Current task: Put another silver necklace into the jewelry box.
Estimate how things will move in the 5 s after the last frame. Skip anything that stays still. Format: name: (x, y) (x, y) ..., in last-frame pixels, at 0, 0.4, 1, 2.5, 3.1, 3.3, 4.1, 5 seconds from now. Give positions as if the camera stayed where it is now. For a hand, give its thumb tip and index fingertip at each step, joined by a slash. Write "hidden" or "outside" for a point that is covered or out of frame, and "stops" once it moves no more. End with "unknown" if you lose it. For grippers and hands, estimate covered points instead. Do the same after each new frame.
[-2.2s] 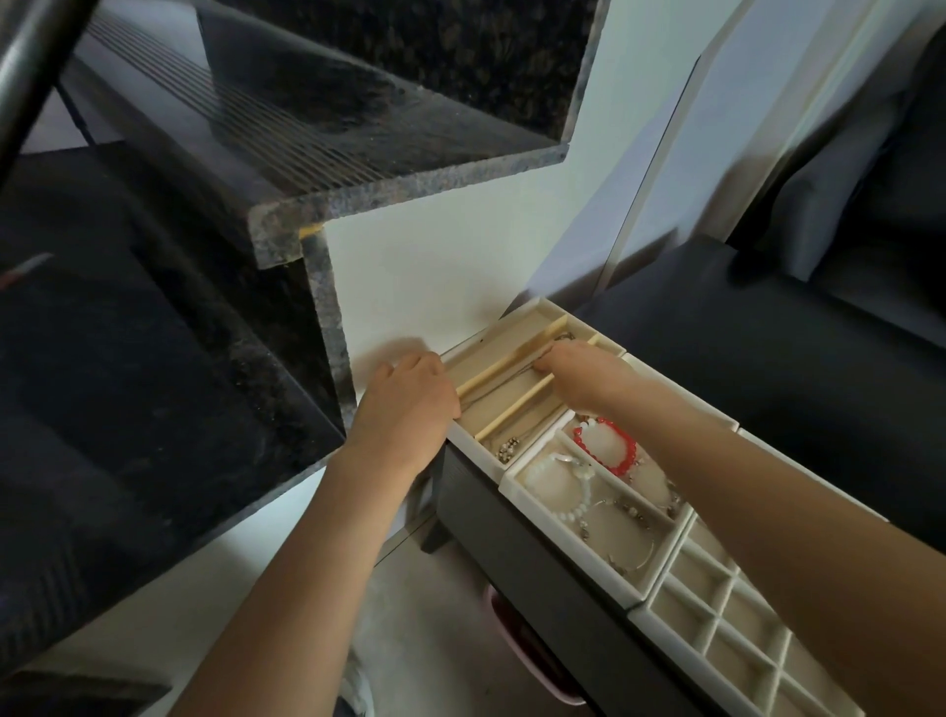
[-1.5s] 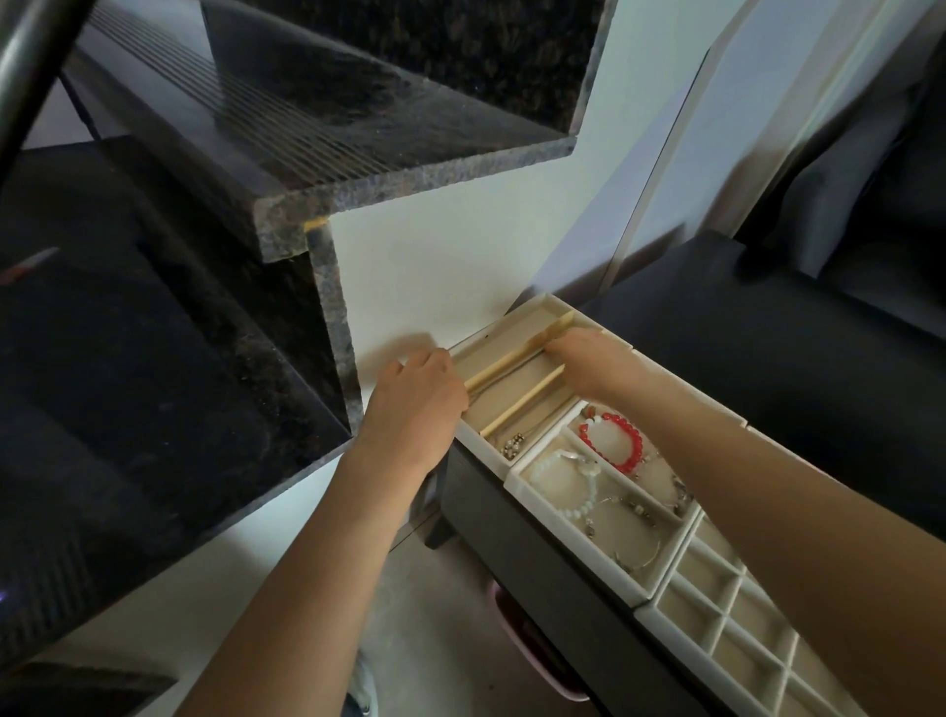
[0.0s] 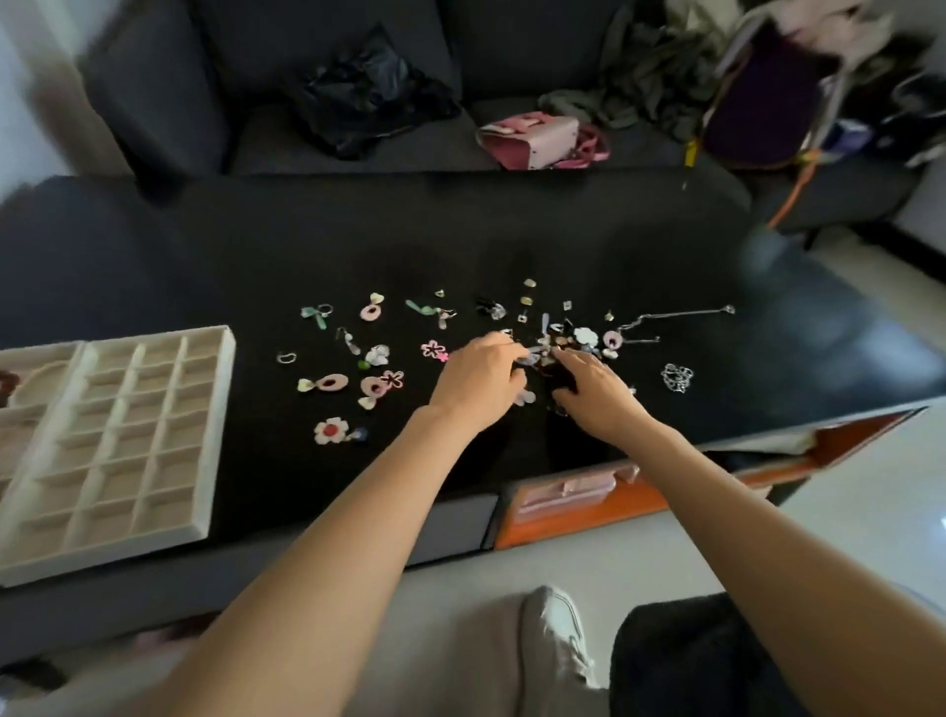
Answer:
silver necklace with dark pendant: (541, 365) (565, 396) (538, 350) outside outside outside outside outside
left hand: (520, 365)/(527, 344) (561, 376)/(557, 377) (546, 327)/(542, 309) outside outside outside outside outside
right hand: (557, 389)/(555, 344) (573, 387)/(579, 380) (552, 309)/(545, 286) outside outside outside outside outside

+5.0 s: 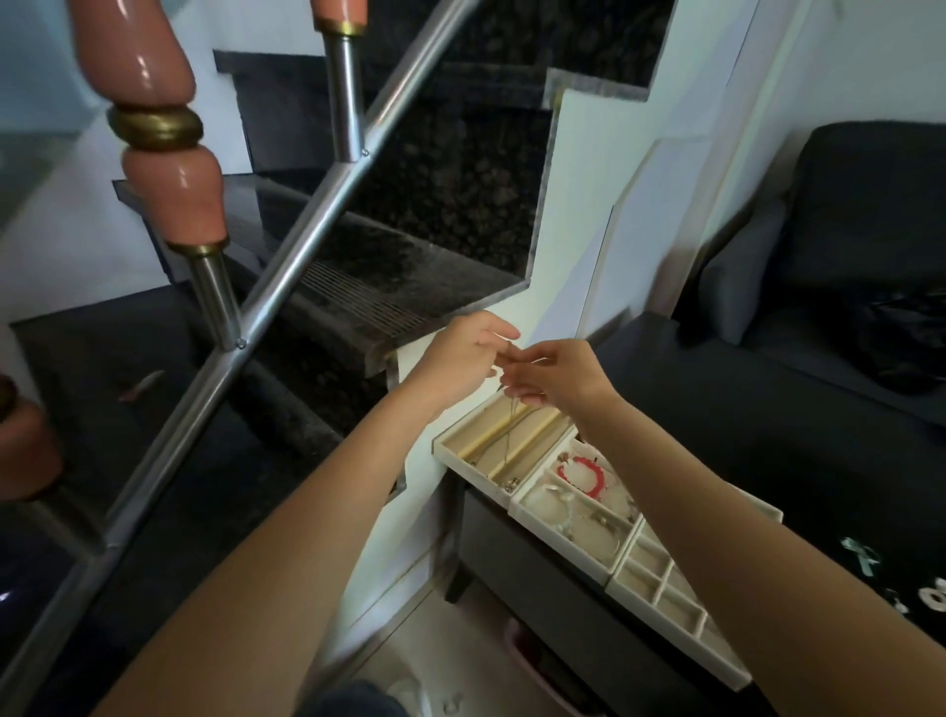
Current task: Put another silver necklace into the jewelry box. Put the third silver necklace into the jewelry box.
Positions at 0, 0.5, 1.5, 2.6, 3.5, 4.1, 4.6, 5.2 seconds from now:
silver necklace with dark pendant: (510, 414) (513, 394) (500, 401) (517, 423) (519, 431) stops
left hand: (486, 347)/(516, 336) (524, 401)/(523, 395) (489, 414)/(490, 415) (514, 407)/(524, 409) (500, 409)/(509, 409) (492, 448)/(514, 411) (485, 456)/(508, 418) (501, 425)/(510, 412)
right hand: (503, 367)/(505, 365) (523, 347)/(524, 341) (536, 366)/(531, 363) (547, 382)/(542, 383) (560, 392)/(550, 397) (551, 419)/(533, 420) (548, 425)/(533, 425) (555, 419)/(531, 406)

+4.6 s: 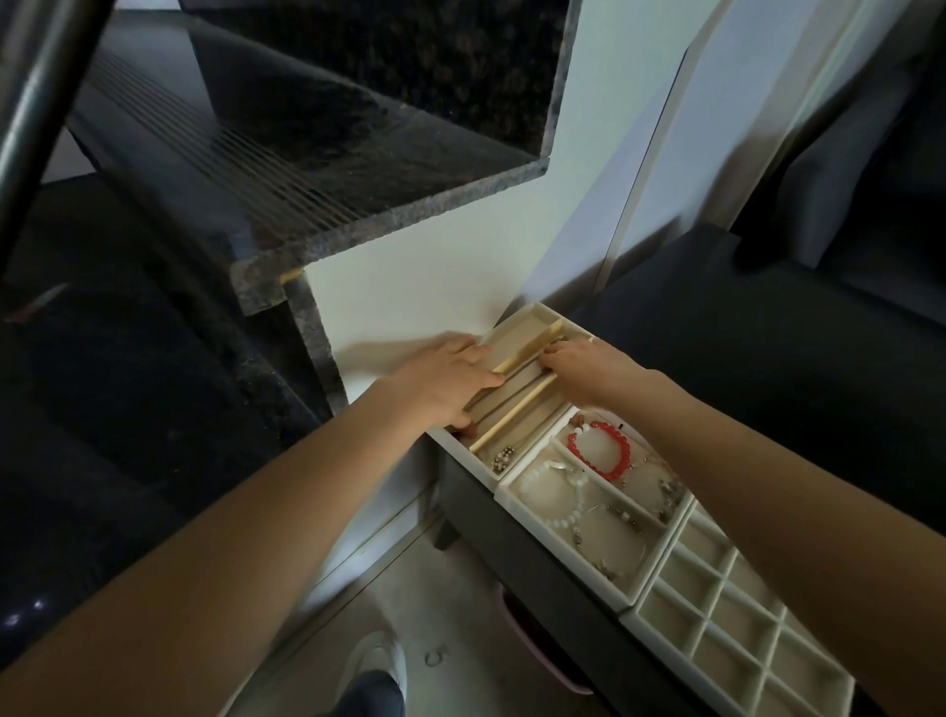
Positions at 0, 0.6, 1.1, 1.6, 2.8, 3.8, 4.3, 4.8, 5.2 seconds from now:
thin silver necklace with small pendant: hidden hidden hidden hidden outside hidden hidden (620, 522) (480, 323)
left hand: (472, 416)/(507, 365) (494, 377)/(509, 358) (743, 481)/(732, 464) outside outside outside (756, 675)/(735, 651) (500, 413)/(491, 414) (419, 248)/(437, 268)
right hand: (561, 375)/(542, 372) (571, 370)/(539, 350) (909, 554)/(855, 513) outside outside outside outside (694, 372)/(700, 380) (560, 356)/(556, 349)

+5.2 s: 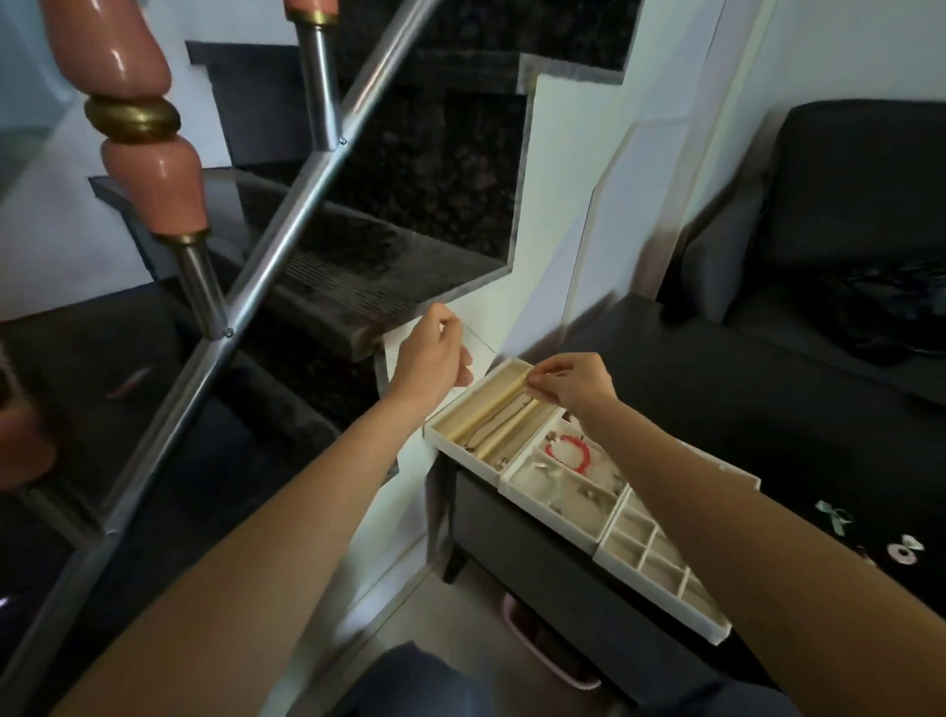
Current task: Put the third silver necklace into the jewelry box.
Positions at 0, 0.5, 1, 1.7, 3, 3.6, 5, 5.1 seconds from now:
thin silver necklace with small pendant: (491, 352) (467, 375) (446, 388) (472, 374) (486, 388) (483, 392) (469, 406) (469, 406)
left hand: (452, 321)/(462, 330) (459, 344)/(453, 351) (445, 357)/(436, 362) (470, 347)/(463, 357) (444, 419)/(450, 425) (443, 421)/(457, 412) (439, 435)/(447, 425) (439, 434)/(445, 428)
right hand: (532, 380)/(529, 376) (471, 398)/(473, 399) (451, 409)/(449, 412) (481, 362)/(478, 364) (512, 360)/(498, 368) (523, 384)/(498, 383) (498, 406)/(483, 405) (497, 404)/(483, 403)

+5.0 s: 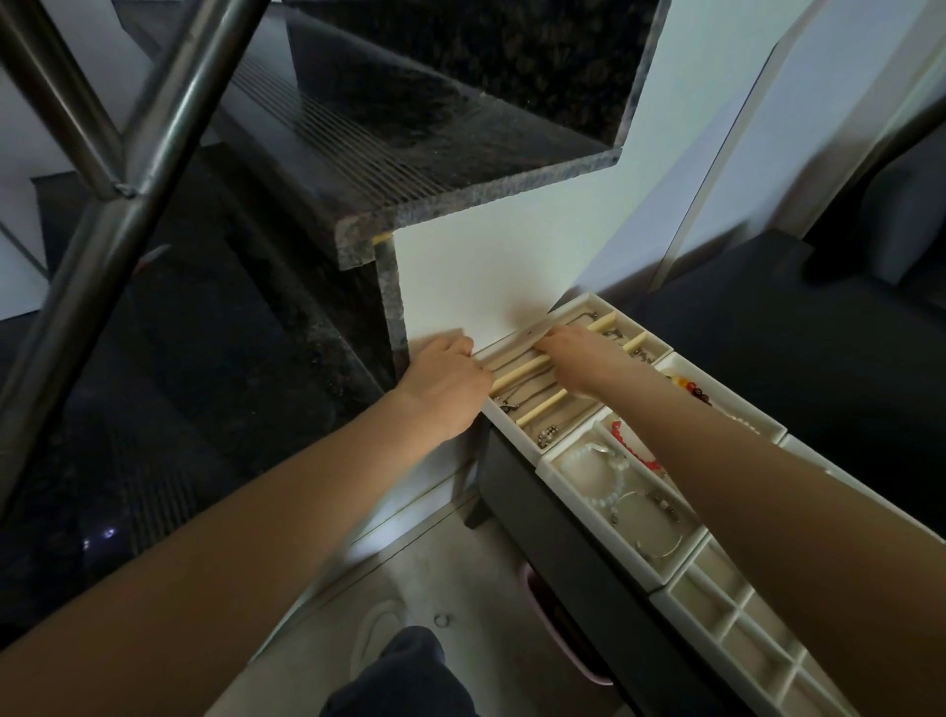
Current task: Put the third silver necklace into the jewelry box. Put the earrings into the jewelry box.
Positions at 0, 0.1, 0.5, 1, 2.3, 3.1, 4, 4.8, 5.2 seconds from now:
thin silver necklace with small pendant: (517, 353) (517, 353) (526, 348) (537, 342) (539, 350) stops
silver-grey drop earring: hidden hidden hidden hidden outside outside outside (832, 593) (725, 587)
silver-grey drop earring: hidden hidden hidden hidden hidden outside outside (850, 609) (856, 565)
left hand: (472, 385)/(485, 372) (472, 382)/(482, 375) (477, 383)/(481, 368) (482, 377)/(492, 369) outside outside outside (846, 562)/(849, 575) (748, 560)/(748, 575)
right hand: (558, 357)/(539, 351) (557, 354)/(539, 349) (572, 345)/(553, 336) (594, 340)/(571, 329) outside outside outside (876, 629)/(844, 593) (854, 551)/(848, 563)

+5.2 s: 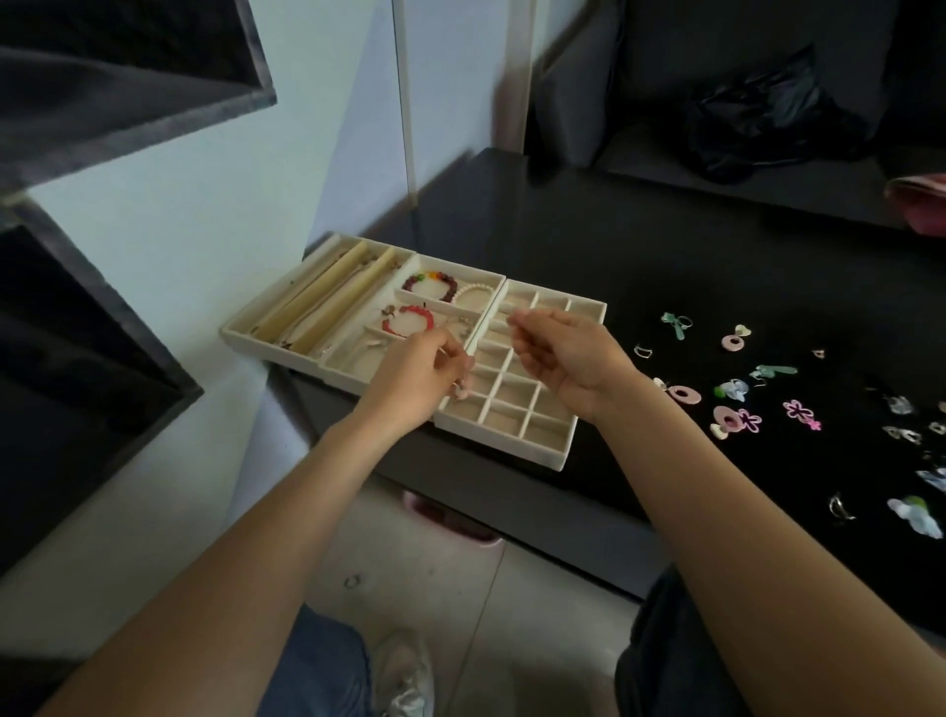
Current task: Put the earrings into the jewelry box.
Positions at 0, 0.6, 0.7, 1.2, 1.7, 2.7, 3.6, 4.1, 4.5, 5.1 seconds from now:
silver-grey drop earring: (461, 381) (466, 393) (465, 396) (459, 401) (460, 404) (466, 407) hidden hidden hidden hidden
silver-grey drop earring: (513, 319) (497, 315) (497, 313) (510, 314) (511, 321) (491, 353) (463, 401) stops
left hand: (468, 355)/(471, 365) (480, 381)/(482, 386) (475, 384)/(479, 387) (465, 384)/(466, 384) (432, 384)/(463, 383) (434, 387)/(474, 387) (426, 393)/(466, 397) (422, 396)/(463, 395) (416, 396)/(464, 394) (411, 396)/(463, 394)
right hand: (510, 312)/(508, 320) (495, 308)/(487, 317) (496, 308)/(488, 316) (506, 311)/(504, 316) (509, 319)/(506, 324) (496, 351)/(488, 349) (468, 399)/(460, 398) (466, 403)/(453, 403) (476, 378)/(463, 367) (480, 364)/(465, 363)

